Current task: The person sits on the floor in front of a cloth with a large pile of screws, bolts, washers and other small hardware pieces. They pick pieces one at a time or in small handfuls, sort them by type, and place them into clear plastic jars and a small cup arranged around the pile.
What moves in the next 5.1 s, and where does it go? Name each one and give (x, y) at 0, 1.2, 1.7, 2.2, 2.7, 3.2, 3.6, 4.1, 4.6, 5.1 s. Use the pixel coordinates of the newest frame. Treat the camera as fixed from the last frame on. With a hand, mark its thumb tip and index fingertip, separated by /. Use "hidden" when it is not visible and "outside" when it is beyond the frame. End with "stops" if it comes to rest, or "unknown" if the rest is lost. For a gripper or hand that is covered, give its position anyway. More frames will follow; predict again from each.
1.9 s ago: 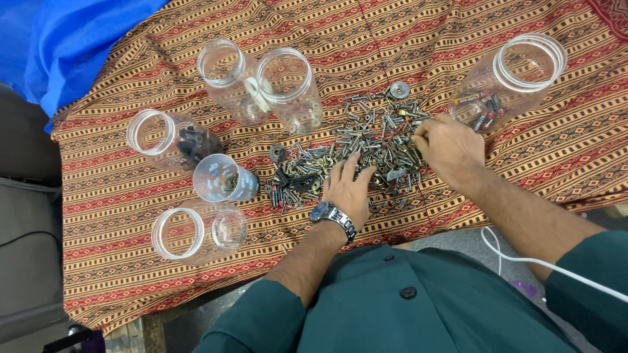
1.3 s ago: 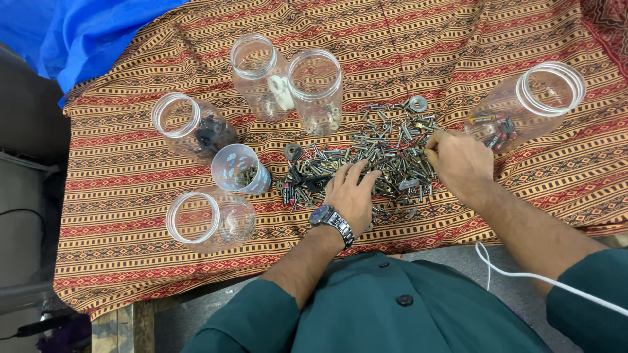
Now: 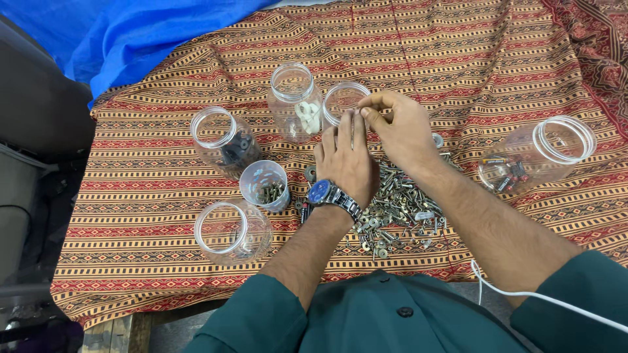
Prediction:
small metal nut: hidden hidden hidden hidden hidden hidden hidden hidden (394, 177) (433, 200)
left hand: (364, 158)/(354, 112) (388, 228)/(393, 202) (392, 226)/(399, 200) (396, 226)/(407, 201) (396, 226)/(408, 201) (395, 228)/(404, 201) (376, 222)/(381, 209) (366, 230)/(369, 206) (375, 213)/(379, 192) (396, 214)/(400, 204)
right hand: (364, 110)/(360, 105) (416, 213)/(415, 192) (451, 199)/(449, 193) (458, 197)/(453, 178) (470, 194)/(460, 188) (426, 180)/(421, 169) (406, 194)/(403, 187) (383, 185)/(384, 179) (397, 181)/(400, 178) (434, 203)/(440, 202)

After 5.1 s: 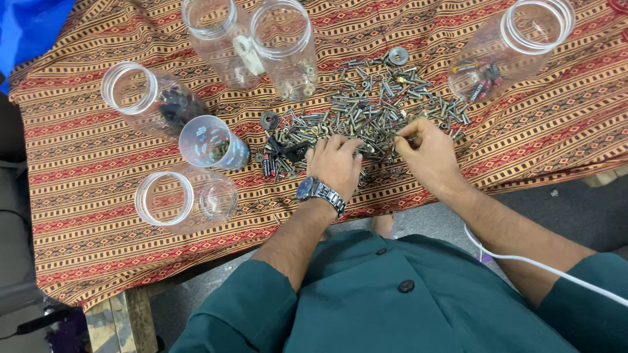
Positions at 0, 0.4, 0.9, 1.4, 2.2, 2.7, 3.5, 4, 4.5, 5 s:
small metal nut: (396, 136) (397, 140) (376, 117) (331, 75) (305, 32) hidden hidden hidden hidden hidden
left hand: (358, 158)/(361, 146) (368, 146)/(367, 137) (371, 119)/(370, 115) (297, 36)/(301, 23) (290, 79)/(289, 49) (337, 170)/(339, 158) (339, 179)/(340, 162) (338, 178)/(340, 162) (350, 159)/(360, 145) (370, 136)/(375, 124)
right hand: (397, 139)/(404, 138) (398, 142)/(402, 139) (389, 121)/(380, 119) (335, 79)/(331, 74) (314, 34)/(302, 26) (389, 126)/(386, 122) (376, 133)/(375, 120) (379, 130)/(385, 126) (383, 144)/(373, 133) (406, 136)/(396, 123)

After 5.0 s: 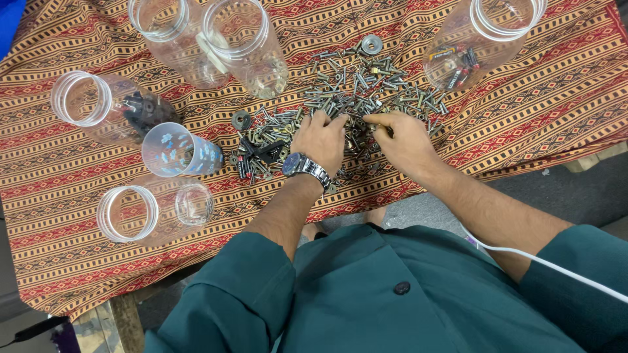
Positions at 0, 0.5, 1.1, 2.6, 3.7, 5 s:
small dark metal nut: hidden hidden hidden (247, 37) (240, 18) hidden
left hand: (341, 132)/(346, 119) (350, 130)/(347, 118) (334, 121)/(330, 121) (246, 88)/(246, 81) (216, 40)/(210, 27) (298, 131)/(299, 122)
right hand: (377, 131)/(367, 117) (380, 131)/(368, 120) (375, 130)/(364, 119) (255, 32)/(253, 29) (246, 18)/(242, 9) (280, 50)/(275, 42)

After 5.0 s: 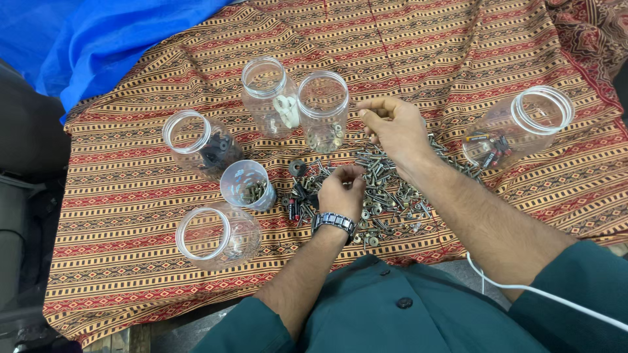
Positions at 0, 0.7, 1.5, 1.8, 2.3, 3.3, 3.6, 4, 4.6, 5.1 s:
small silver nut: hidden hidden hidden (423, 174) (422, 176) (420, 177) (421, 177) (410, 173) (335, 99) hidden
small metal nut: hidden hidden hidden hidden hidden hidden (402, 186) (381, 181) (344, 155) (329, 132)
left hand: (359, 179)/(359, 173) (361, 201)/(364, 190) (365, 201)/(365, 191) (364, 202)/(364, 191) (391, 192)/(393, 188) (397, 197)/(391, 194) (402, 186)/(395, 185) (382, 185)/(374, 183) (344, 157)/(352, 169) (327, 137)/(331, 135)
right hand: (362, 116)/(358, 110) (424, 191)/(421, 180) (417, 188)/(414, 178) (425, 178)/(424, 174) (425, 181)/(424, 176) (424, 181)/(424, 177) (425, 181)/(424, 176) (412, 177)/(410, 172) (338, 104)/(338, 96) (335, 101)/(332, 96)

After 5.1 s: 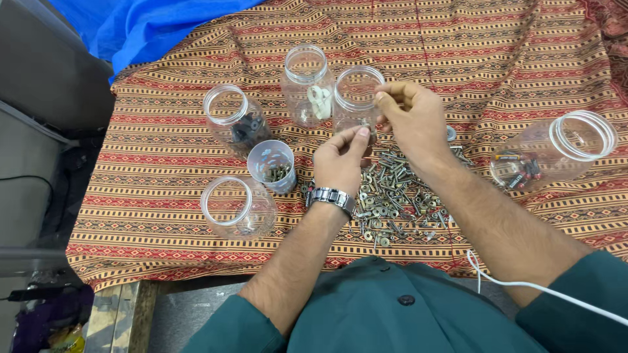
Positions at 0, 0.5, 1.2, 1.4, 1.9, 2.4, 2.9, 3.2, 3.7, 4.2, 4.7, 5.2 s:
small metal nut: (366, 127) (382, 104) hidden hidden hidden hidden hidden hidden hidden hidden hidden hidden
brass-colored hex nut: hidden hidden hidden hidden hidden hidden hidden hidden hidden (374, 199) (407, 164) (392, 120)
left hand: (364, 132)/(367, 130) (381, 109)/(376, 105) (367, 96)/(362, 95) (371, 136)/(367, 136) (373, 211)/(373, 202) (369, 210)/(373, 202) (373, 209)/(374, 205) (372, 209)/(373, 205) (369, 210)/(372, 205) (388, 196)/(388, 192) (401, 165)/(403, 160) (372, 136)/(375, 132)
right hand: (379, 98)/(376, 92) (404, 123)/(401, 123) (398, 113)/(395, 111) (387, 102)/(385, 100) (376, 95)/(373, 93) (455, 193)/(452, 189) (456, 208)/(456, 198) (440, 210)/(442, 203) (435, 210)/(439, 201) (434, 193)/(433, 187) (413, 172)/(411, 160) (389, 126)/(394, 116)

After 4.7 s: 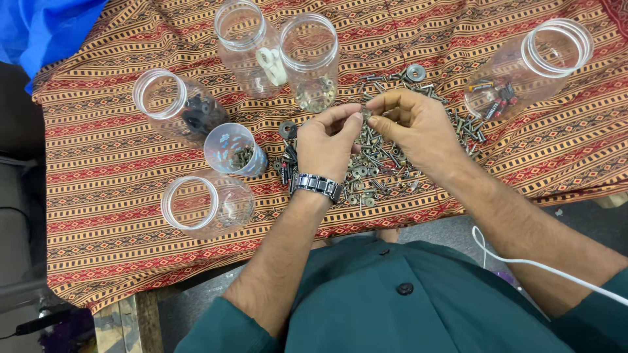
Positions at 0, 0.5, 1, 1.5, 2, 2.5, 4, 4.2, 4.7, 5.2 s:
brass-colored hex nut: (365, 114) (336, 66) (316, 49) hidden hidden hidden hidden hidden hidden hidden
small metal nut: hidden hidden hidden hidden hidden hidden (420, 118) (378, 87) (308, 40) hidden
left hand: (358, 116)/(360, 109) (320, 90)/(324, 84) (340, 136)/(342, 132) (347, 166)/(346, 160) (350, 183)/(352, 171) (353, 176)/(349, 168) (381, 148)/(382, 139) (361, 112)/(353, 81) (329, 106)/(312, 50) (327, 117)/(318, 49)
right hand: (372, 121)/(369, 108) (334, 75)/(337, 61) (318, 58)/(323, 41) (343, 57)/(340, 53) (407, 158)/(407, 151) (410, 161)/(403, 149) (423, 122)/(421, 115) (382, 92)/(377, 89) (314, 46)/(306, 31) (331, 48)/(324, 42)

